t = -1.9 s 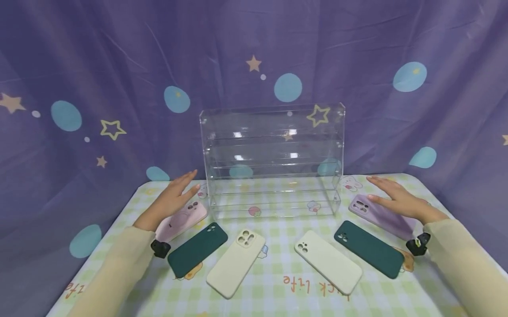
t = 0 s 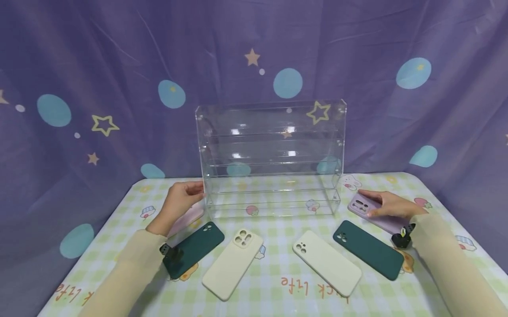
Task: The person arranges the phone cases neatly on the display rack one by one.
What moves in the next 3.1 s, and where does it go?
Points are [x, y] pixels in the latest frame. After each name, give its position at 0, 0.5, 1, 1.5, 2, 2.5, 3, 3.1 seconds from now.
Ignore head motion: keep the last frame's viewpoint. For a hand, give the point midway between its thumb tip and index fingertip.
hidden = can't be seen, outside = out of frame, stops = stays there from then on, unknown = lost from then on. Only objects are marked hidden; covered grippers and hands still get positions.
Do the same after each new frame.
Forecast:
lavender phone case: [380, 216] [380, 217] [381, 216] [380, 215] [383, 208] [389, 187] [388, 134] [388, 122]
right hand: [358, 203] [355, 205] [356, 202] [355, 195] [364, 182] [372, 159] [390, 103] [393, 90]

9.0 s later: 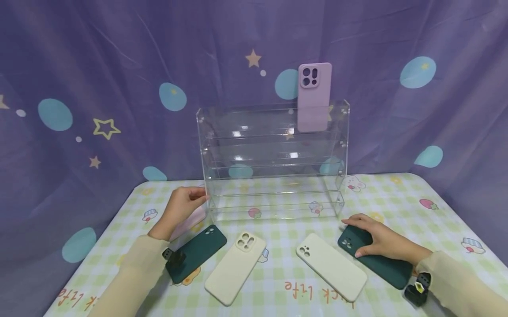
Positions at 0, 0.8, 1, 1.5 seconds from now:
dark green phone case: [375, 258] [379, 248] [377, 227] [319, 176]
right hand: [342, 237] [352, 211] [351, 192] [309, 141]

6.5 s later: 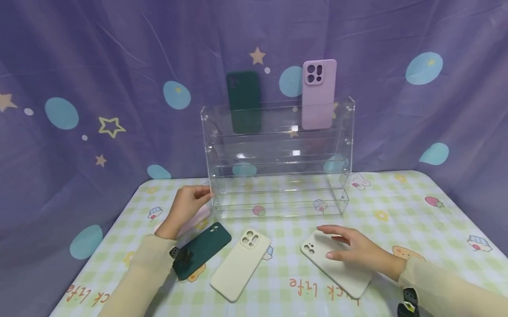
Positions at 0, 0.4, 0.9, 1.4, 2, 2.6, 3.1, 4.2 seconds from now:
white phone case with small camera cutouts: [337, 264] [337, 264] [336, 264] [334, 264] [334, 263] [333, 263] [340, 255] [337, 111]
right hand: [317, 239] [314, 243] [312, 246] [310, 248] [311, 246] [308, 244] [317, 226] [344, 88]

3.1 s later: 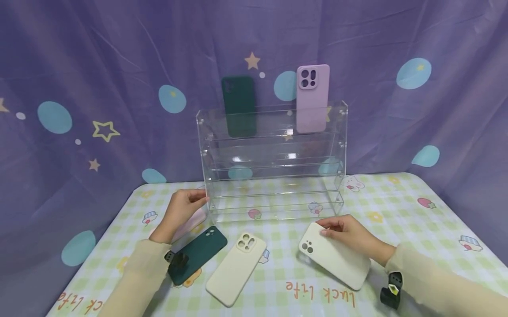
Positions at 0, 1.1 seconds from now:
white phone case with small camera cutouts: [335, 256] [330, 115]
right hand: [312, 228] [337, 92]

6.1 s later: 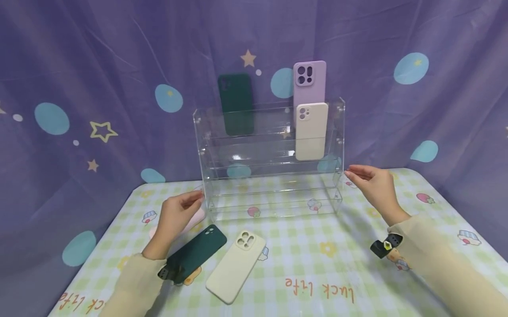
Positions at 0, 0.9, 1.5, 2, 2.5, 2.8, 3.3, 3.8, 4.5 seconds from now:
cream phone case with large camera cutouts: [236, 266] [236, 266] [236, 266] [236, 266] [236, 268] [236, 268] [236, 268] [234, 272] [232, 241]
left hand: [197, 196] [237, 232] [241, 240] [240, 243] [242, 246] [243, 247] [244, 240] [240, 237] [230, 208]
right hand: [341, 169] [335, 186] stops

